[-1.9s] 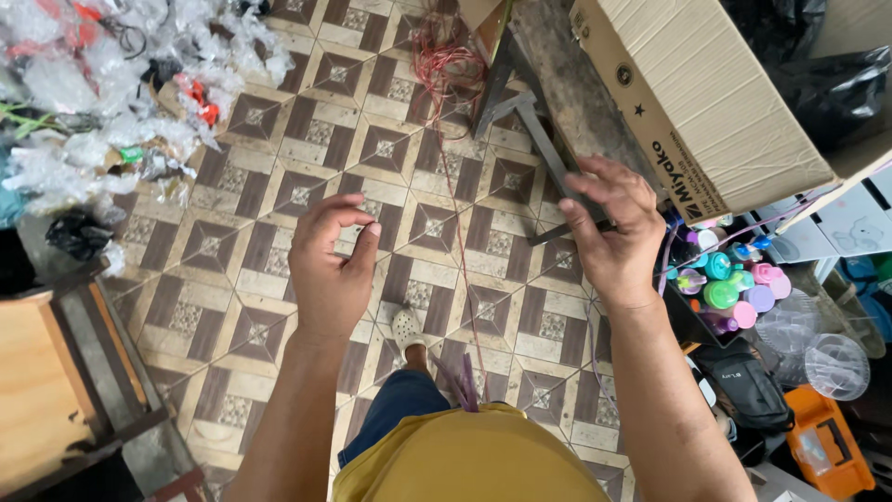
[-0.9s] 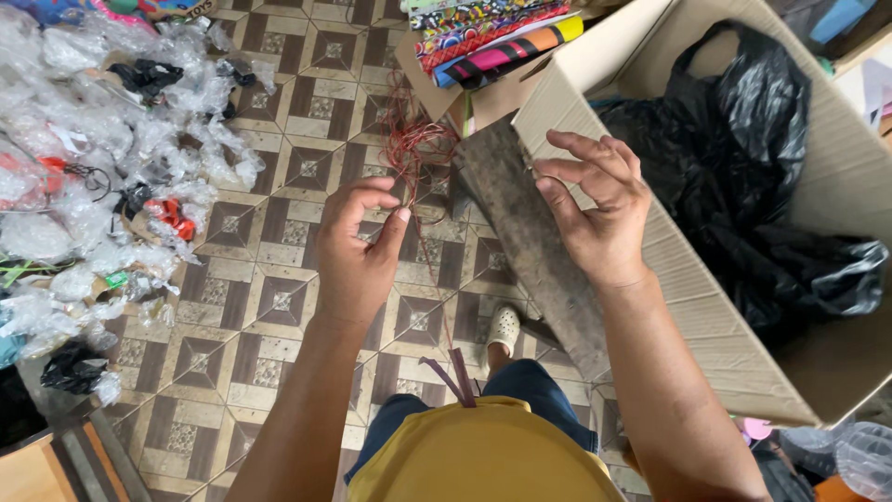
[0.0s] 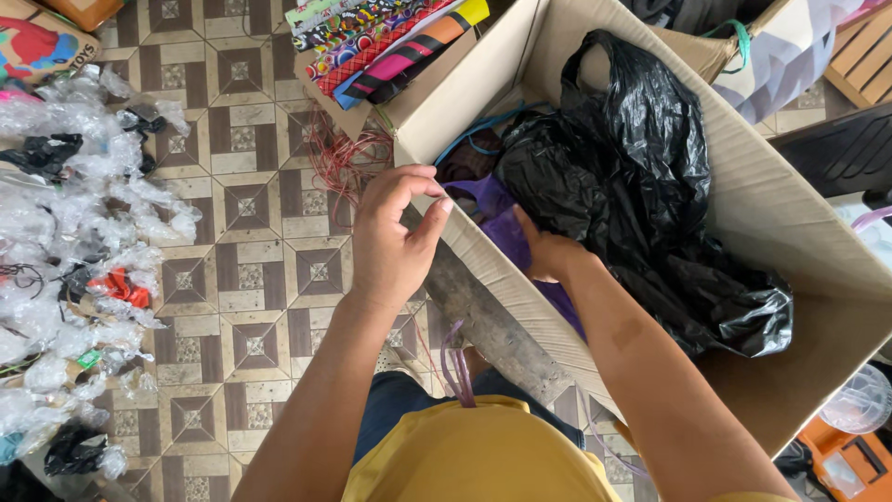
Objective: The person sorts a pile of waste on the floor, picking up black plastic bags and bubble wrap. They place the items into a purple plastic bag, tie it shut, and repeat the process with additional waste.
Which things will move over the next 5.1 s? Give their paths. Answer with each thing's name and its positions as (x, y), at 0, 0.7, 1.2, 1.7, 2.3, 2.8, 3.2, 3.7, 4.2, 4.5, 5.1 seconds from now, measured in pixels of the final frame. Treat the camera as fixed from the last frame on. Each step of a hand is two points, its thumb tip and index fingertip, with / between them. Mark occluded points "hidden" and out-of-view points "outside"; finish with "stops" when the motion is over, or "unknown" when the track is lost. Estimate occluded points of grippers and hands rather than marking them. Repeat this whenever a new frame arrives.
purple plastic bag: (507, 230) (515, 226) (531, 153) (349, 229) (301, 319) (313, 353) (295, 283) (213, 281) (120, 339) (174, 434) outside
left hand: (447, 200)/(435, 191) (463, 200)/(452, 189) (489, 221)/(441, 146) (219, 220)/(222, 220) (238, 344)/(139, 284) (197, 339)/(170, 341) (279, 341)/(192, 290) (302, 328)/(235, 311) (59, 488)/(40, 487) outside outside
right hand: (527, 277)/(515, 223) (547, 275)/(536, 242) (543, 137)/(544, 107) (412, 291)/(423, 175) (340, 231)/(351, 222) (325, 219)/(317, 202) (327, 178)/(312, 173) (281, 181)/(284, 138) (226, 279)/(167, 199) (242, 312)/(205, 251) outside

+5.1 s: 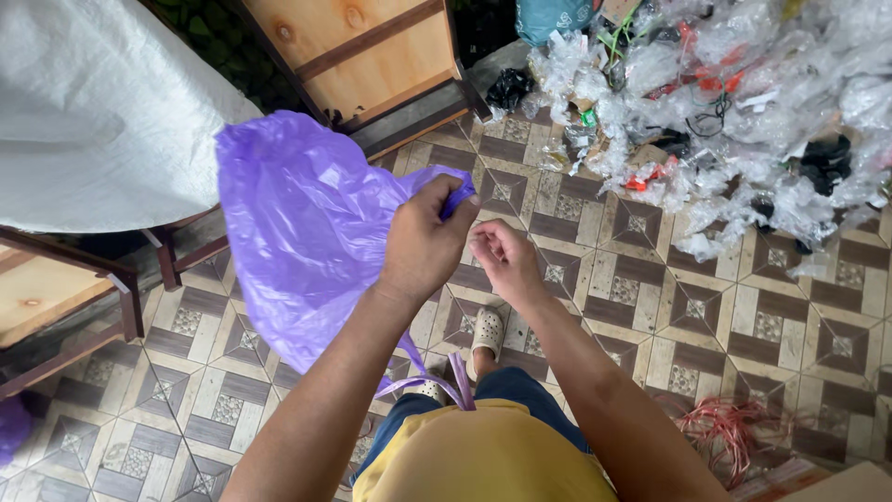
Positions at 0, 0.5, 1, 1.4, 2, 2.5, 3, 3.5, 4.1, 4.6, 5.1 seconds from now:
purple plastic bag: (314, 230) outside outside (170, 47) outside outside outside outside outside hidden hidden
left hand: (474, 199)/(463, 194) (107, 113)/(133, 99) (12, 191)/(46, 177) (94, 194)/(115, 200) outside outside outside outside outside unknown
right hand: (470, 251)/(478, 224) (329, 225)/(333, 201) (317, 14)/outside (402, 52)/(409, 17) outside (151, 116)/(139, 113) (7, 174)/(5, 165) outside outside outside outside

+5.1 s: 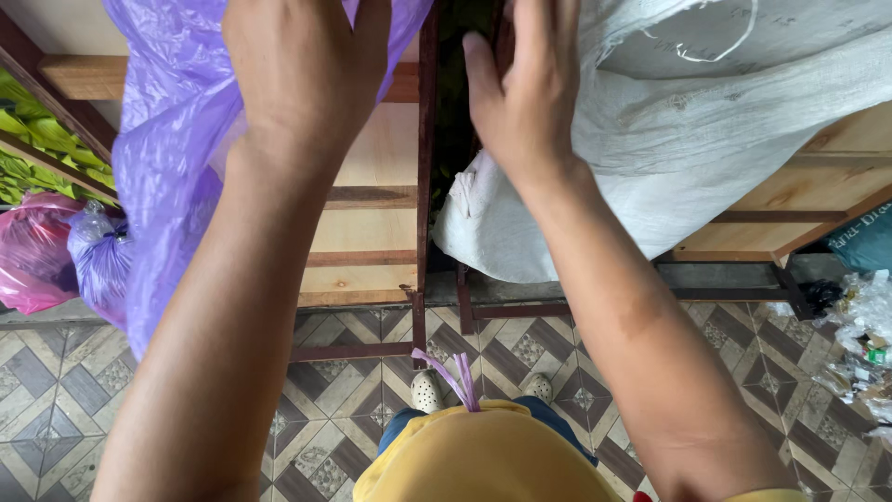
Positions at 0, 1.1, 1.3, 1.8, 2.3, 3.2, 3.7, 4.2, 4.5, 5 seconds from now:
right hand: (452, 44)/outside (586, 237)/(574, 209) (681, 290)/(681, 255) outside outside outside outside outside outside outside

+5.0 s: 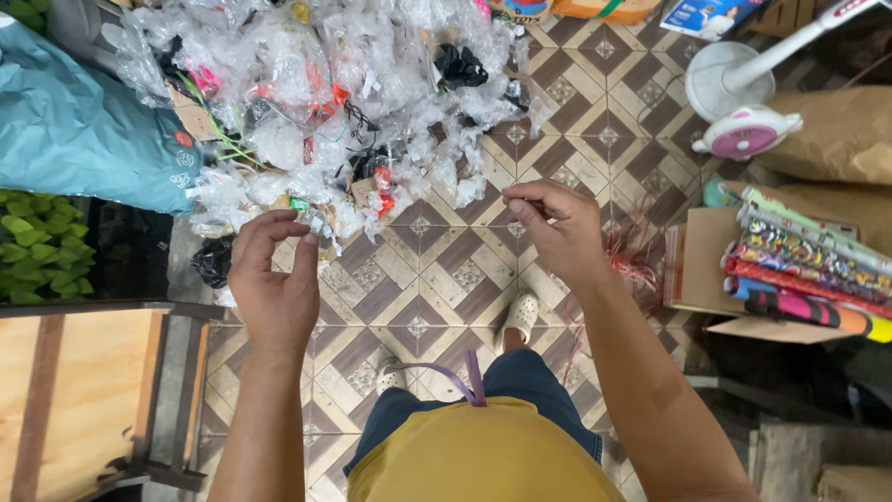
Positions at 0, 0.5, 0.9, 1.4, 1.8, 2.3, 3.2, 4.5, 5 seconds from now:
left hand: (310, 238)/(303, 233) (342, 234)/(325, 218) (327, 234)/(312, 223) (307, 261)/(299, 258) (278, 365)/(265, 366) outside outside outside outside
right hand: (514, 204)/(508, 192) (549, 167)/(555, 129) (537, 167)/(533, 146) (510, 162)/(501, 149) (429, 218)/(417, 209) (274, 364)/(261, 348) outside outside outside

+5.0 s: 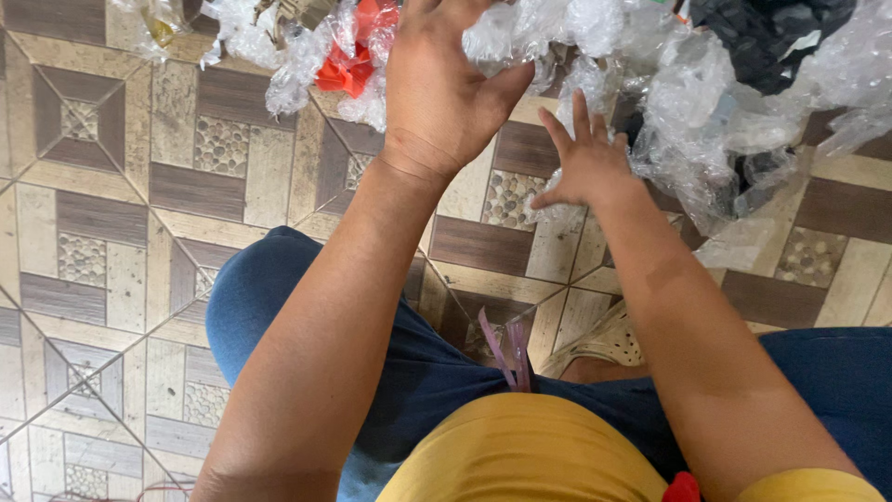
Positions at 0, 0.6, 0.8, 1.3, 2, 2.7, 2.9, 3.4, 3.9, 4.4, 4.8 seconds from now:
crumpled clear plastic wad: (495, 35) (497, 33) (486, 22) (592, 44) outside outside outside outside outside outside (676, 46)
crumpled bubble wrap wad: (555, 192) (584, 184) (566, 162) (833, 23) outside outside outside outside outside outside outside
left hand: (522, 66)/outside (518, 58)/outside (512, 31)/outside (636, 42)/(609, 9) outside outside outside outside outside outside outside
right hand: (534, 210)/(543, 107) (585, 193)/(590, 158) (566, 172)/(573, 134) outside outside outside outside outside outside outside outside

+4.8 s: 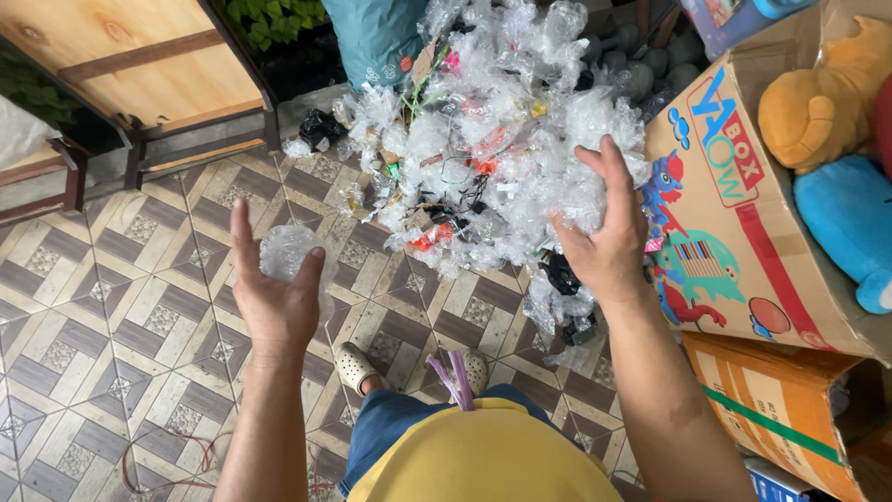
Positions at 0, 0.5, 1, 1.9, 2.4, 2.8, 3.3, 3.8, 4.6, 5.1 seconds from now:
crumpled clear plastic wad: (291, 257) (259, 251) (258, 226) (249, 232) (214, 231) (135, 253) outside outside outside outside
crumpled bubble wrap wad: (581, 198) (538, 174) (558, 136) (539, 81) (512, 114) (418, 123) (206, 73) (91, 30) outside outside
left hand: (320, 249)/(251, 198) (288, 246)/(243, 205) (289, 224)/(220, 177) (281, 228)/(186, 189) (249, 229)/(177, 189) (168, 246)/(84, 207) outside outside outside outside
right hand: (553, 210)/(606, 141) (523, 184)/(548, 118) (538, 151)/(592, 71) (520, 108)/outside (498, 130)/(533, 46) (410, 129)/(418, 55) (200, 89)/outside (80, 43)/outside outside outside

